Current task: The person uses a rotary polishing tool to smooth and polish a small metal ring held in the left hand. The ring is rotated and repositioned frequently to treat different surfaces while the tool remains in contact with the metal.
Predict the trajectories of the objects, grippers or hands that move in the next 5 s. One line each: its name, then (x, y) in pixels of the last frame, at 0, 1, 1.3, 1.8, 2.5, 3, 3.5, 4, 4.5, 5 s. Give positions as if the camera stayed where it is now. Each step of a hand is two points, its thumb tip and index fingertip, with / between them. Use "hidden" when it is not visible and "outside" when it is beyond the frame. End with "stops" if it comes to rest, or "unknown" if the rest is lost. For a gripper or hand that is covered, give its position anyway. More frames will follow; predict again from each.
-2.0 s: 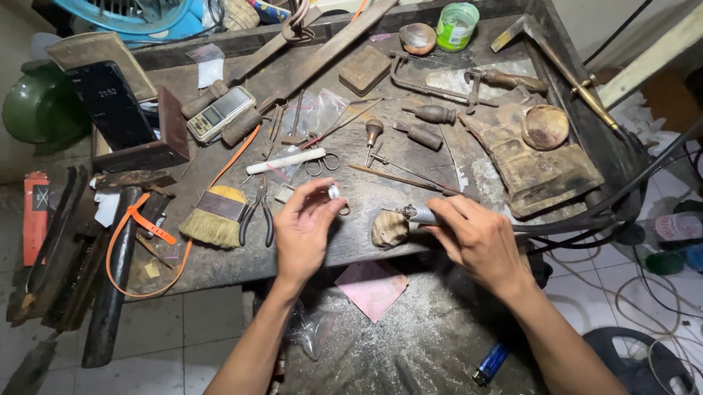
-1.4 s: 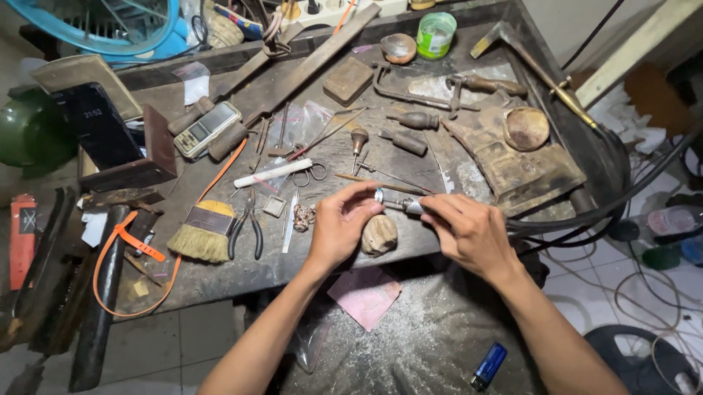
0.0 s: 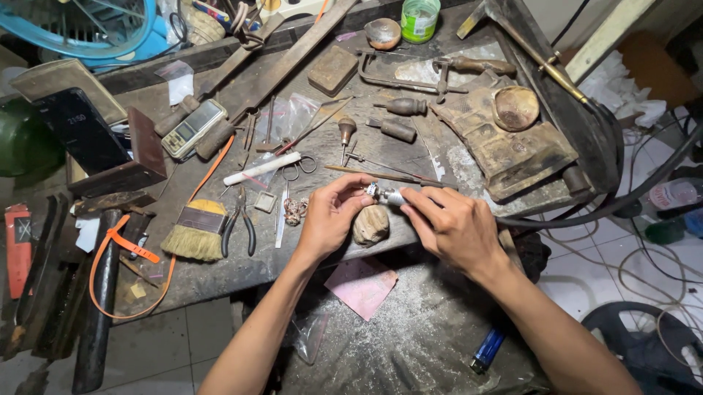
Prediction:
silver rotary polishing handpiece: (400, 200) (398, 203) (399, 202) (400, 200) (398, 200) (416, 200) (399, 202) (398, 202) (396, 207) (402, 203)

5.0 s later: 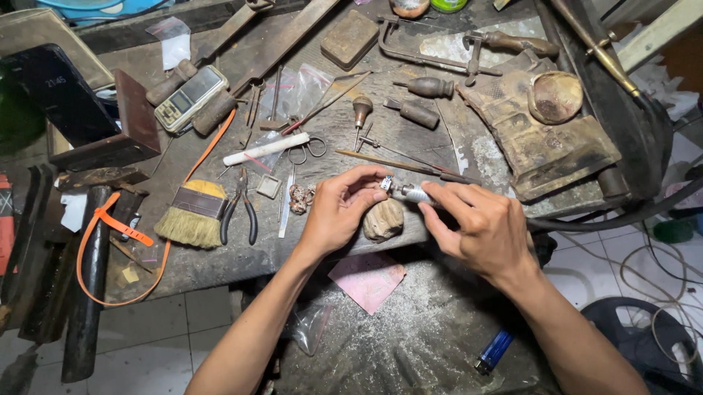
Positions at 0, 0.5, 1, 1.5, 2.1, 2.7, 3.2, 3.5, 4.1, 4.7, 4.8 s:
small silver ring: (387, 183) (386, 183) (385, 183) (384, 184) (384, 183) (386, 181) (387, 183) (386, 182) (373, 176) (388, 183) (387, 183)
left hand: (387, 192)/(388, 170) (388, 192)/(387, 168) (387, 191)/(388, 169) (387, 190)/(388, 169) (386, 190)/(386, 169) (386, 190)/(387, 167) (388, 192)/(387, 167) (387, 191)/(386, 166) (378, 182)/(376, 161) (389, 191)/(388, 168) (390, 190)/(388, 167)

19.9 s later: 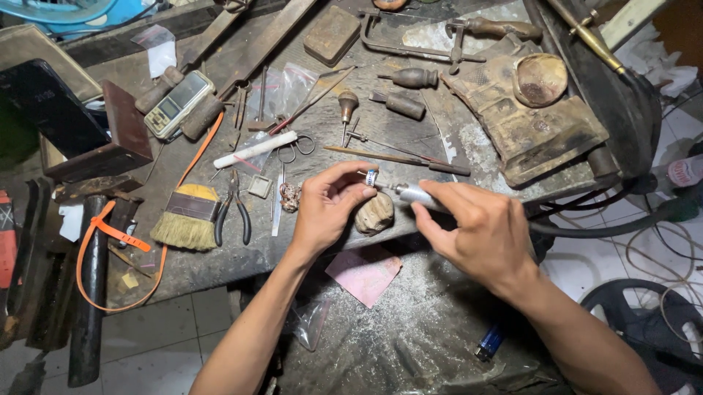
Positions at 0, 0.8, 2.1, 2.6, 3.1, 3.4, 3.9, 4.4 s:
left hand: (375, 189)/(372, 164) (376, 187)/(376, 168) (363, 176)/(366, 151) (368, 180)/(365, 153) (374, 182)/(375, 162) (373, 183)/(372, 162) stops
right hand: (419, 207)/(422, 195) (410, 206)/(412, 195) (418, 205)/(422, 191) (419, 202)/(422, 188) (412, 200)/(415, 188) (409, 197)/(412, 187) (410, 202)/(412, 191) (421, 196)/(428, 185)

